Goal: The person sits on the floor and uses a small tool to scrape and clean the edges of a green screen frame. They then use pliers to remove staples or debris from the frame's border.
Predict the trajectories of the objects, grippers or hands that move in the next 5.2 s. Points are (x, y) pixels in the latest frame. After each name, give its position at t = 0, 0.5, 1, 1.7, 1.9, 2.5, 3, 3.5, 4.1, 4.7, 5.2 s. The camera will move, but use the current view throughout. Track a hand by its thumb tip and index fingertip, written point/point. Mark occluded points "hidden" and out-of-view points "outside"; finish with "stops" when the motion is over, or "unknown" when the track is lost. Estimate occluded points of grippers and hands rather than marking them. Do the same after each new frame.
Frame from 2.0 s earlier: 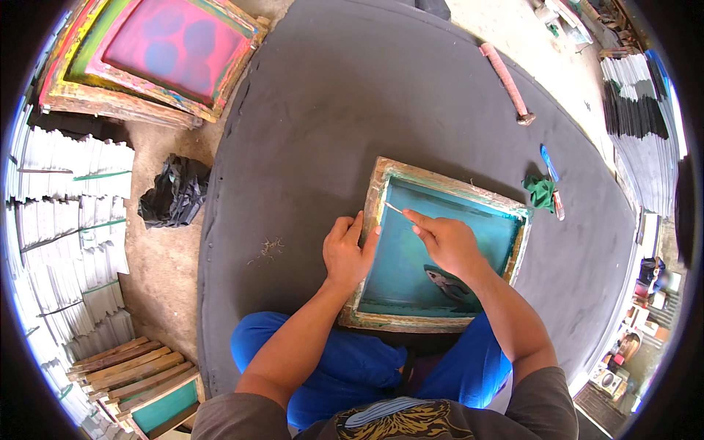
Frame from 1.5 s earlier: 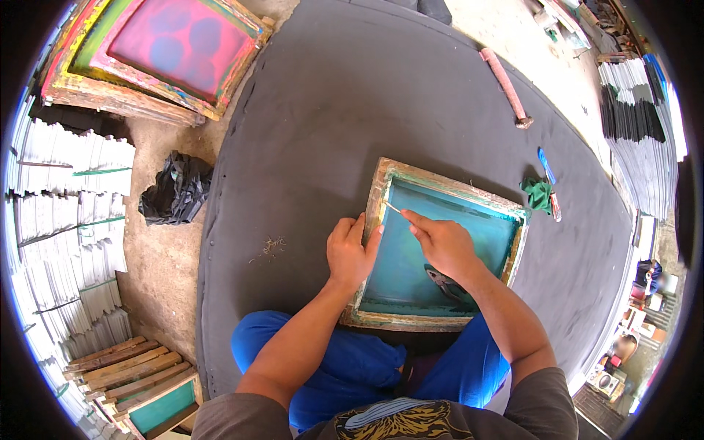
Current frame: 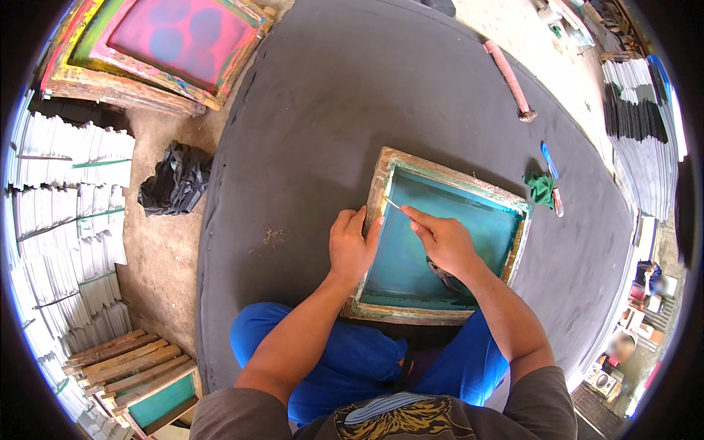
small red-handled screwdriver: (403, 209) (400, 209) (400, 214) (402, 213) (397, 213) (401, 215) (406, 222) (401, 220) (398, 219) (397, 220) (399, 230)
left hand: (380, 221)/(364, 208) (379, 221)/(364, 208) (379, 220)/(364, 207) (382, 241)/(362, 234) (380, 238)/(363, 234) (378, 240)/(362, 236) (379, 242)/(360, 233) (381, 247)/(362, 247) (374, 247)/(361, 247) (377, 246)/(358, 245) (378, 252)/(357, 252)
right hand: (414, 225)/(406, 210) (407, 227)/(400, 206) (406, 216)/(393, 211) (413, 228)/(405, 212) (410, 232)/(403, 212) (409, 232)/(403, 210) (415, 219)/(397, 218) (411, 235)/(404, 218) (407, 242)/(401, 222) (407, 228)/(398, 211) (408, 242)/(400, 227)

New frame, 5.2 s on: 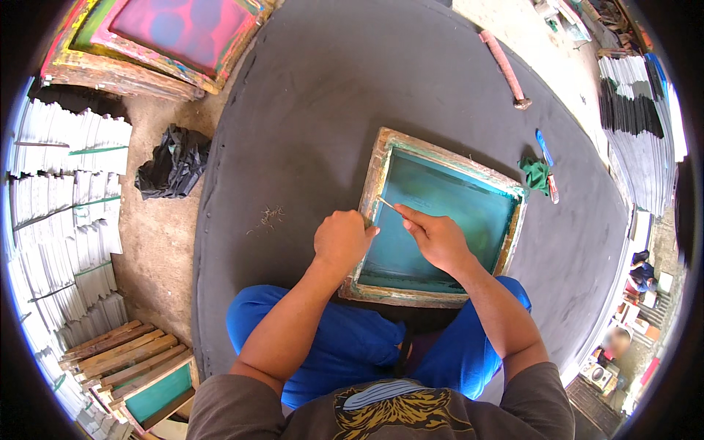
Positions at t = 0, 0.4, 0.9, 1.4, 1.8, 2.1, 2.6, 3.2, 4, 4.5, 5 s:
right hand: (406, 223)/(398, 207) (406, 224)/(400, 208) (404, 224)/(397, 207) (404, 221)/(396, 203) (411, 207)/(393, 207) (404, 230)/(398, 214) (405, 227)/(397, 210) (403, 232)/(396, 212) (400, 224)/(392, 211) (409, 215)/(390, 215) (398, 220)/(389, 202)

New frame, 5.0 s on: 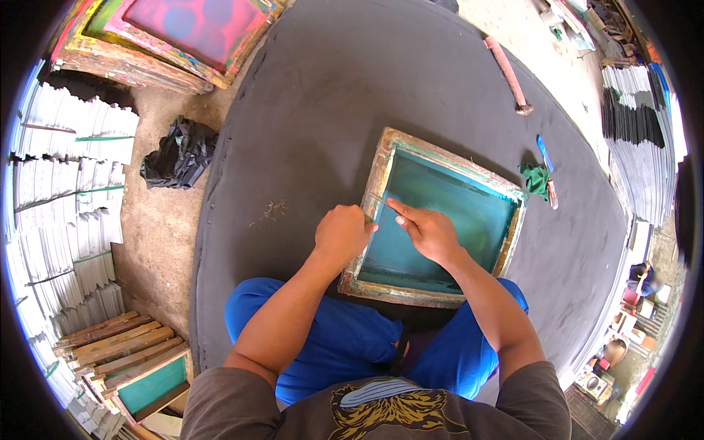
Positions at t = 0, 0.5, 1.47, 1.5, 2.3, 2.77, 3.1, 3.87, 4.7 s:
small red-handled screwdriver: (394, 207) (393, 208) (394, 217) (391, 216) (390, 213) (386, 221) (406, 223) (389, 222) (384, 218)
left hand: (376, 230)/(355, 230) (376, 230)/(358, 229) (377, 232)/(356, 233) (377, 232)/(355, 233) (374, 235)/(354, 234) (371, 234)/(347, 231) (378, 214)/(359, 208) (356, 201)/(350, 204) (367, 248)/(349, 245)
right hand: (399, 219)/(391, 201) (399, 215)/(392, 201) (398, 232)/(392, 213) (399, 233)/(393, 213) (393, 225)/(389, 202) (396, 236)/(387, 219) (412, 239)/(406, 220) (395, 236)/(389, 220) (390, 239)/(387, 221)

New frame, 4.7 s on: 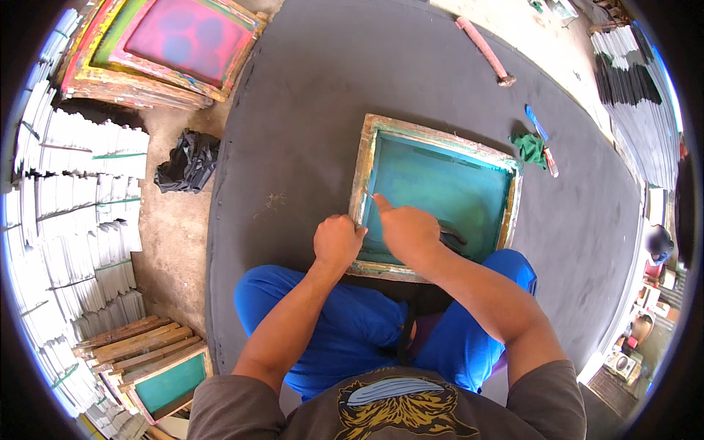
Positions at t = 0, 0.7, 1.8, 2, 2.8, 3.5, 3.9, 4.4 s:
left hand: (365, 231)/(348, 230) (367, 228)/(349, 228) (355, 211)/(345, 204) (361, 213)/(347, 205) (363, 223)/(346, 214) (358, 226)/(347, 215) stops
right hand: (384, 218)/(381, 202) (387, 202)/(379, 184) (380, 215)/(380, 193) (387, 215)/(387, 194) (394, 217)/(388, 198) (389, 226)/(386, 205) (385, 217)/(382, 196) (382, 220)/(381, 197)

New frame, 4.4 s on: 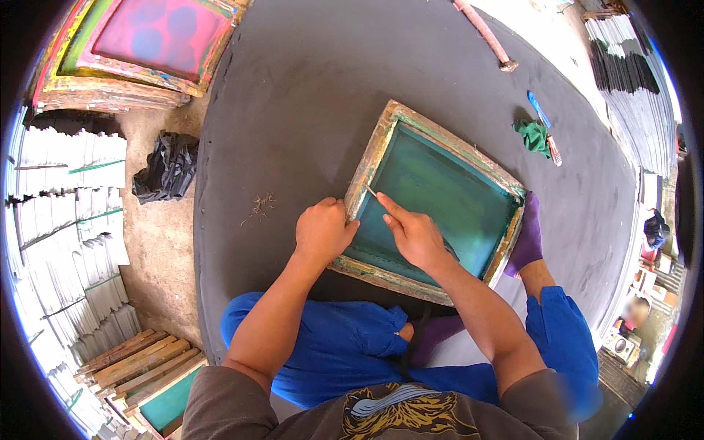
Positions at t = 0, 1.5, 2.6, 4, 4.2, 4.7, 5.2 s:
small red-handled screwdriver: (380, 198) (385, 206) (381, 208) (378, 213) (377, 204) (375, 202) (378, 209)
left hand: (355, 225)/(342, 214) (356, 225)/(344, 221) (357, 232)/(339, 230) stops
right hand: (384, 219)/(382, 193) (389, 221)/(381, 200) (389, 228)/(383, 208) (378, 227)/(377, 203) (379, 220)/(376, 195) (381, 219)/(379, 194) (384, 226)/(379, 204)

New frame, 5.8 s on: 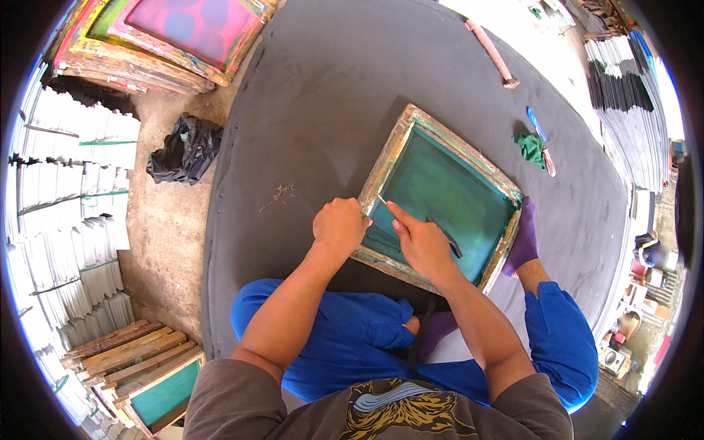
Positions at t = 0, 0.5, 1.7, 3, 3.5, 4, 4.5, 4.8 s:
right hand: (396, 224)/(390, 205) (393, 224)/(389, 203) (395, 214)/(390, 192) (394, 234)/(390, 215) (395, 234)/(389, 216) (391, 243)/(387, 216) (388, 234)/(386, 215) (387, 231)/(385, 211)

